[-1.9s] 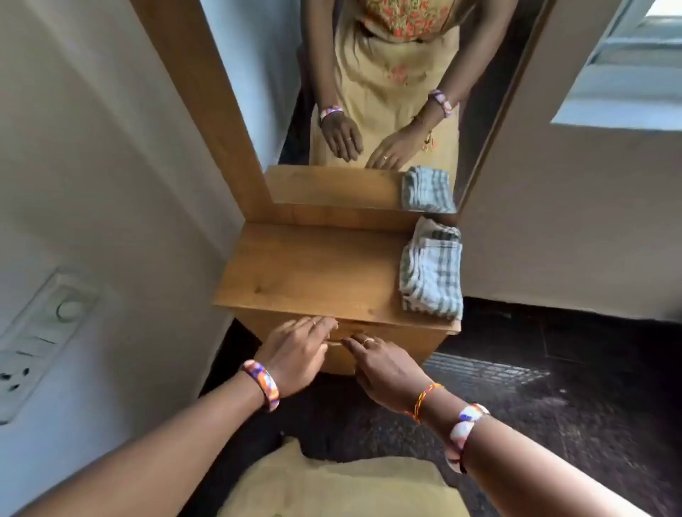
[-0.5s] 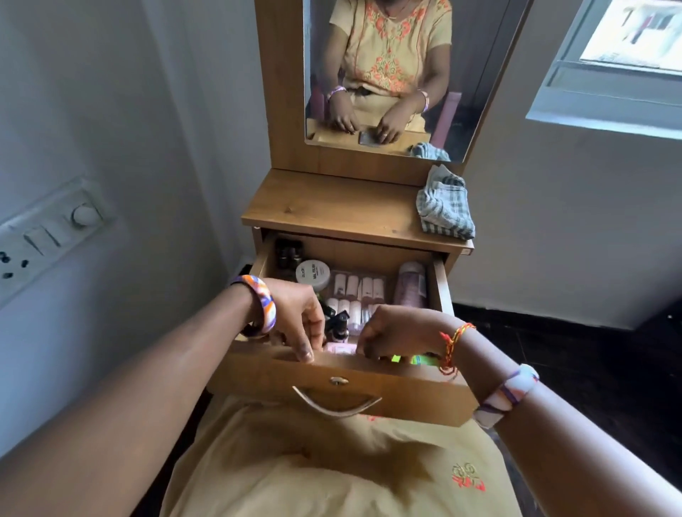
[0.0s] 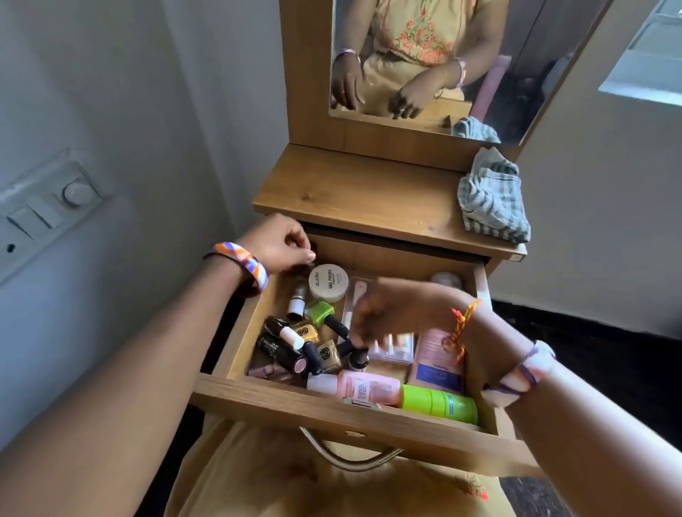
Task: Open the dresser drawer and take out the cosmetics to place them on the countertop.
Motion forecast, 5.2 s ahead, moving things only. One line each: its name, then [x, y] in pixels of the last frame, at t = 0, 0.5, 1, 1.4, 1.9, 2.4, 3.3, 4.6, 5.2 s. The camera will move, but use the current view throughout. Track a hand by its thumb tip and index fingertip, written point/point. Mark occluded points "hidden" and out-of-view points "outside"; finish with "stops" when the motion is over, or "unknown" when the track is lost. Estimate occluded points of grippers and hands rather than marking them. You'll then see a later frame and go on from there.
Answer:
copper nail polish with black cap: [296, 261] [294, 262] [292, 263] [289, 179] [316, 143] [320, 135] stops
bronze nail polish with black cap: [315, 257] [314, 254] [314, 251] [342, 180] [337, 147] [337, 136] stops
round white jar: [328, 282] [328, 282] [328, 282] [328, 282] [328, 282] [328, 282] [334, 282] [369, 161] [370, 160]
left hand: [313, 254]/[310, 254] [289, 243]/[297, 239] [287, 260]/[298, 250] [297, 165]/[291, 144] [317, 137]/[308, 120] [321, 136]/[307, 119] [320, 292]/[313, 278] [364, 175]/[359, 166] [337, 222]/[346, 217]
right hand: [363, 336]/[353, 342] [317, 254]/[313, 243] [309, 256]/[315, 237] [340, 174]/[362, 143] [340, 154]/[342, 132] [333, 151]/[344, 138] [337, 299]/[335, 277] [369, 165]/[383, 160] [352, 218]/[343, 217]

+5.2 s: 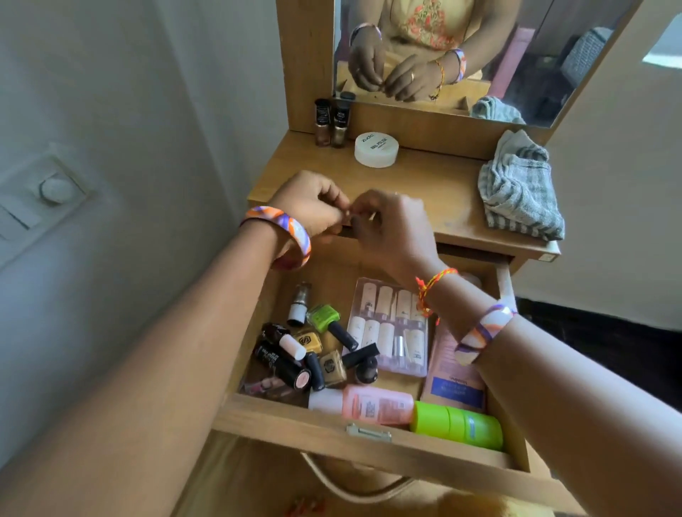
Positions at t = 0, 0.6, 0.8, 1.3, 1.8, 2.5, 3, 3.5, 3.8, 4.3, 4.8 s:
silver nail polish with white cap: [299, 304] [309, 245] [312, 222] [323, 156] [311, 144] [315, 127] stops
green nail polish: [330, 324] [329, 316] [343, 304] [376, 174] [343, 157] [334, 141] [333, 137] stops
yellow nail polish: [309, 346] [309, 346] [309, 346] [309, 346] [309, 346] [309, 346] [309, 346] [309, 346] [309, 346] [316, 337] [324, 328]
left hand: [340, 218]/[351, 213] [293, 291]/[293, 272] [314, 290]/[304, 288] [344, 162]/[335, 162] [319, 146]/[307, 125] [318, 124]/[302, 119] [309, 132]/[298, 119] [308, 151]/[306, 132] [342, 298]/[350, 293] [330, 341]/[325, 336] [325, 309]/[334, 314]
right hand: [358, 214]/[348, 212] [331, 317]/[336, 298] [336, 293]/[345, 296] [370, 146]/[382, 159] [342, 163]/[347, 145] [347, 158]/[347, 138] [346, 150]/[343, 130] [362, 178]/[357, 171] [387, 292]/[394, 284] [362, 358]/[341, 348] [358, 339]/[345, 323]

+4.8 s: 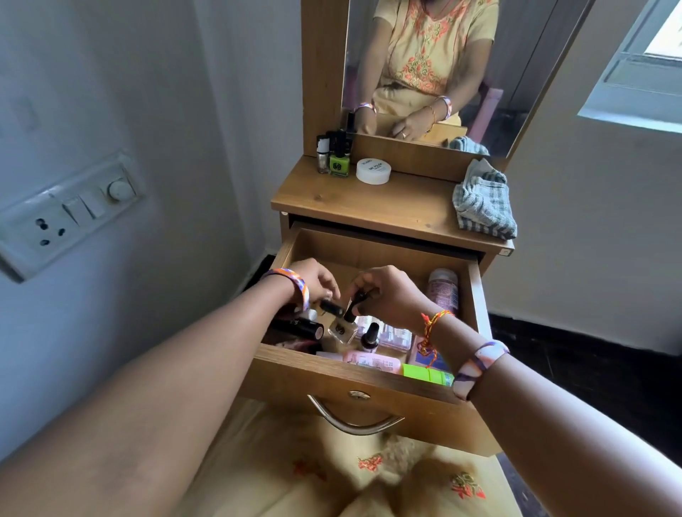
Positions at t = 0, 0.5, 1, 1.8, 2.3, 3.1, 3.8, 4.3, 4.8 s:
yellow nail polish: [328, 306] [324, 162] [320, 164] [321, 159] [321, 159] [321, 159] [321, 159] hidden hidden
beige nail polish: [345, 324] [367, 195] [341, 178] [346, 166] stops
black lipstick tube: [298, 327] [298, 327] [298, 327] [298, 327] [298, 327] [324, 210] [315, 163] stops
dark red nail polish with white cap: [301, 303] [301, 303] [301, 303] [301, 303] [320, 298] [361, 176] [342, 173] [336, 166] [339, 168]
left hand: [329, 291]/[336, 297] [331, 183]/[318, 161] [322, 168]/[312, 154] [320, 175]/[313, 166] [305, 309]/[305, 295] [330, 219]/[327, 199] [321, 165]/[309, 152] [326, 170]/[312, 161] [327, 185]/[309, 169]
right hand: [356, 311]/[346, 298] [375, 180]/[385, 161] [347, 187]/[346, 167] [352, 188]/[349, 177] [333, 293]/[322, 288] [374, 160]/[370, 165] [337, 190]/[343, 174] [325, 184]/[343, 171] [333, 188]/[350, 174]

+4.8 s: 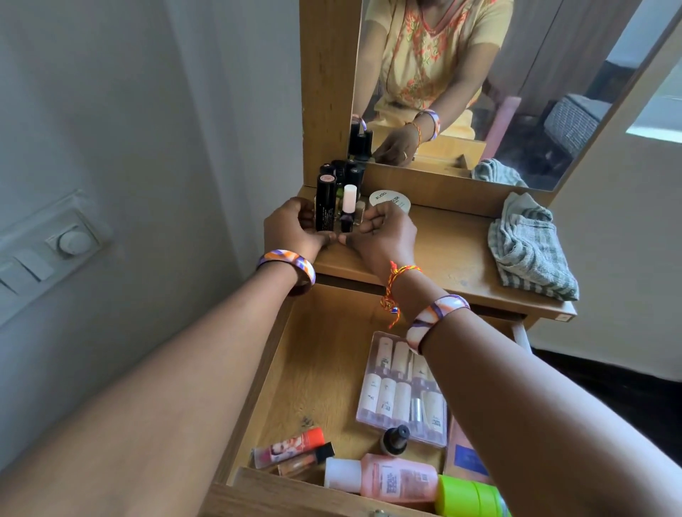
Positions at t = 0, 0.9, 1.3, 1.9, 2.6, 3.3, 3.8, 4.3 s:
lip balm with orange cap: [289, 447] [289, 447] [317, 442] [332, 382] [317, 227] [319, 213] [315, 216] [320, 219]
nude lip gloss with black cap: [305, 460] [305, 460] [305, 460] [352, 372] [376, 244] [341, 223] stops

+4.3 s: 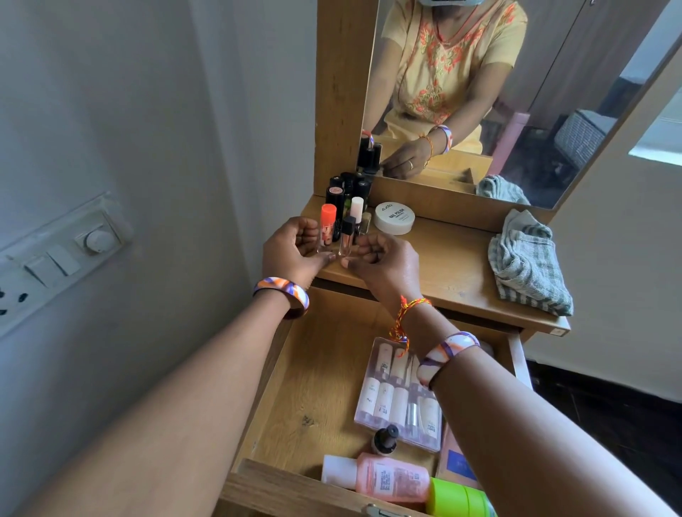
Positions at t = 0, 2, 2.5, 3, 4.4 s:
small dark dropper bottle: [385, 440] [388, 443] [394, 350] [381, 236] [372, 230]
clear case of white tubes: [401, 394] [401, 394] [401, 394] [401, 394] [413, 406]
left hand: [334, 249]/[317, 225] [399, 450]/[398, 418] [416, 325]/[419, 314] [380, 288]/[383, 287] [396, 388]/[364, 370]

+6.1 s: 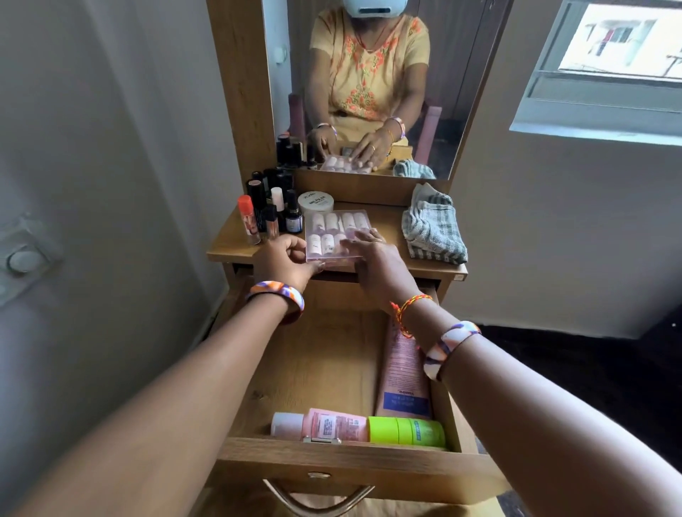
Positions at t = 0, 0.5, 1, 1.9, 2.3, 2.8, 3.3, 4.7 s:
clear case of white tubes: [338, 236] [353, 235] stops
pink tube with blue band: [405, 368] [405, 368] [390, 346] [379, 224] [388, 225] [391, 228] [386, 220] [386, 220]
pink bottle with white cap: [323, 426] [323, 426] [323, 426] [323, 426] [323, 426] [323, 426] [323, 426] [311, 201]
lime green bottle: [406, 432] [406, 432] [406, 432] [406, 432] [406, 432] [406, 432] [406, 432] [376, 266]
left hand: [322, 263]/[310, 249] [395, 360]/[377, 364] [387, 369]/[374, 360] [380, 222]/[362, 226] [380, 222]/[375, 228] [386, 219]/[386, 222] [347, 422]/[350, 399] [317, 168]/[327, 183]
right hand: [367, 263]/[343, 236] [389, 300]/[405, 304] [414, 352]/[420, 348] [397, 260]/[399, 240] [397, 265]/[403, 239] [392, 279]/[402, 257] [403, 439]/[388, 409] [375, 264]/[378, 258]

